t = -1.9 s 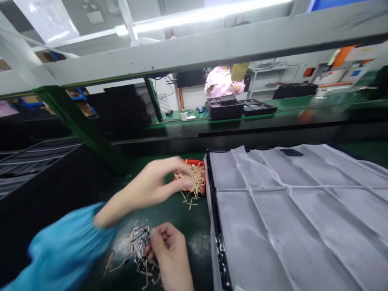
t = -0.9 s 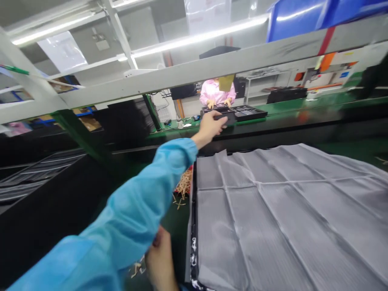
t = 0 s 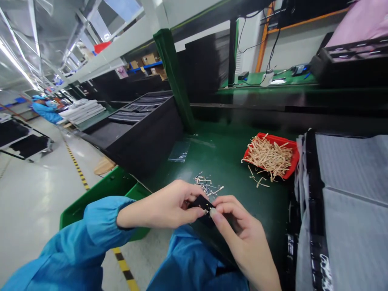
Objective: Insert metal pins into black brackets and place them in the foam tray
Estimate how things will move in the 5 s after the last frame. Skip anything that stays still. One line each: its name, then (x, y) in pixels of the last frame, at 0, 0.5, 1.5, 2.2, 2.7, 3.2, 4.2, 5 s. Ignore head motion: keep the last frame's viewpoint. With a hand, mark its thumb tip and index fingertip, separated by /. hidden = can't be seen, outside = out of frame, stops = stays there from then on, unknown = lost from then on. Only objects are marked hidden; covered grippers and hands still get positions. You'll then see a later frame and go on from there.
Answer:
black plastic bracket: (202, 205) (200, 203) (210, 207) (221, 214) (235, 227) (228, 229) hidden hidden
left hand: (206, 214)/(210, 216) (203, 214)/(209, 217) (200, 192)/(200, 209) (212, 204)/(215, 210) (218, 221)/(231, 228) (216, 232)/(226, 239) (245, 121)/(243, 115) (193, 170)/(196, 173)
right hand: (214, 211)/(213, 221) (211, 209)/(211, 221) (222, 213)/(229, 205) (230, 218)/(224, 212) (242, 235)/(241, 230) (239, 234)/(230, 246) (224, 190)/(224, 184) (206, 196)/(203, 198)

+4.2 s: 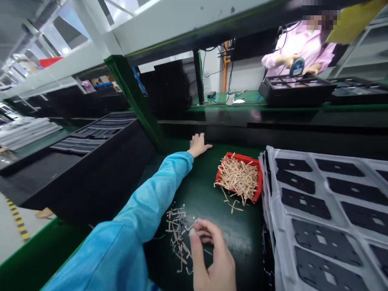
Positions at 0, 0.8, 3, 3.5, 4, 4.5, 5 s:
black plastic bracket: (305, 204) (305, 204) (305, 204) (314, 203) (250, 215) (215, 286) outside
thin bent metal pin strip: hidden (172, 207) hidden hidden outside outside outside
left hand: (215, 142)/(213, 136) (166, 204)/(168, 209) outside/(168, 214) (318, 211)/(314, 198) (276, 230)/(262, 219) outside/(236, 278) outside/(231, 269)
right hand: (197, 235)/(197, 224) (177, 246)/(174, 249) unknown

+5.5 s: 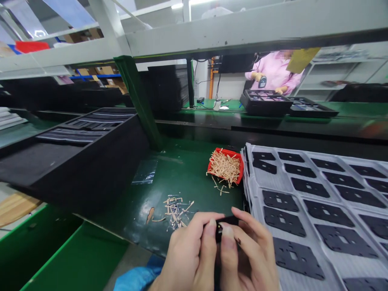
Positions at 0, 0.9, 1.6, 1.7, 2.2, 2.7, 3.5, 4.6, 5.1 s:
black plastic bracket: (221, 229) (220, 224) (218, 237) (217, 238) (219, 235) (222, 241) (223, 251) (200, 243) (197, 235)
thin bent metal pin strip: (231, 236) (224, 222) (223, 231) (220, 233) (221, 232) (222, 238) hidden hidden hidden
left hand: (214, 223)/(226, 218) (209, 225)/(220, 216) (203, 225)/(212, 217) (203, 225)/(212, 218) (204, 218)/(209, 233) (203, 225)/(210, 234) (210, 248)/(226, 266) (205, 250)/(211, 237) (197, 248)/(205, 253)
right hand: (226, 231)/(221, 228) (226, 225)/(224, 224) (236, 227)/(237, 221) (236, 229)/(237, 222) (234, 231)/(234, 224) (239, 235)/(237, 225) (233, 240)/(227, 252) (224, 238)/(221, 248) (219, 233)/(218, 243)

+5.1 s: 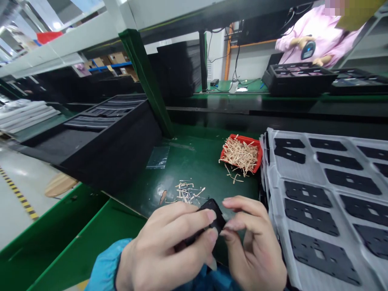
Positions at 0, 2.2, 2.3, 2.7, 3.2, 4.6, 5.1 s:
black plastic bracket: (206, 221) (208, 130) (208, 130) (208, 130) (208, 130) hidden hidden
thin bent metal pin strip: hidden (187, 182) (186, 178) (192, 184) (194, 189) (199, 210) (219, 210)
left hand: (206, 233)/(214, 238) (181, 181)/(181, 184) (183, 178)/(183, 183) (195, 183)/(201, 189) (197, 189)/(193, 198) (194, 206)/(198, 155) (343, 283)/(313, 239)

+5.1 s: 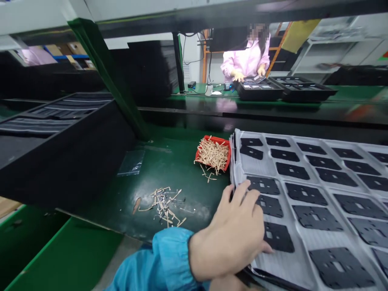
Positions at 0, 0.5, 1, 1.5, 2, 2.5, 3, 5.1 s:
black plastic bracket: (275, 237) (192, 208) (167, 215) (165, 213) (172, 212) (166, 207) (152, 219) (191, 133)
thin bent metal pin strip: (188, 214) (209, 211) (177, 207) (175, 205) hidden hidden hidden hidden
left hand: (286, 257)/(267, 225) (191, 205)/(192, 198) (173, 216)/(177, 205) (172, 219)/(175, 207) (171, 204)/(177, 211) (156, 194)/(159, 209) (143, 207)/(153, 215) (195, 127)/(192, 123)
right hand: (209, 221)/(203, 216) (200, 212)/(202, 219) (181, 207)/(184, 213) (179, 205)/(182, 213) (185, 217)/(183, 214) (185, 215)/(187, 198) unknown

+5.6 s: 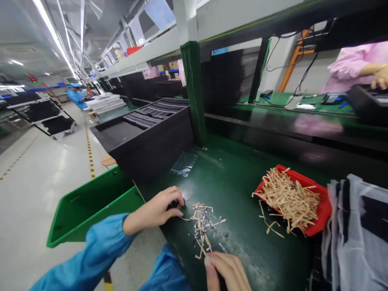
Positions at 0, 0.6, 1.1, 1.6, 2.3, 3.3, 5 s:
thin bent metal pin strip: (187, 218) (192, 235) (195, 241) (195, 238) hidden hidden (180, 177)
left hand: (182, 211)/(182, 210) (184, 227)/(186, 235) (190, 230)/(192, 241) (191, 234)/(194, 236) (221, 227)/(216, 218) (210, 215)/(212, 227) (167, 175)/(178, 177)

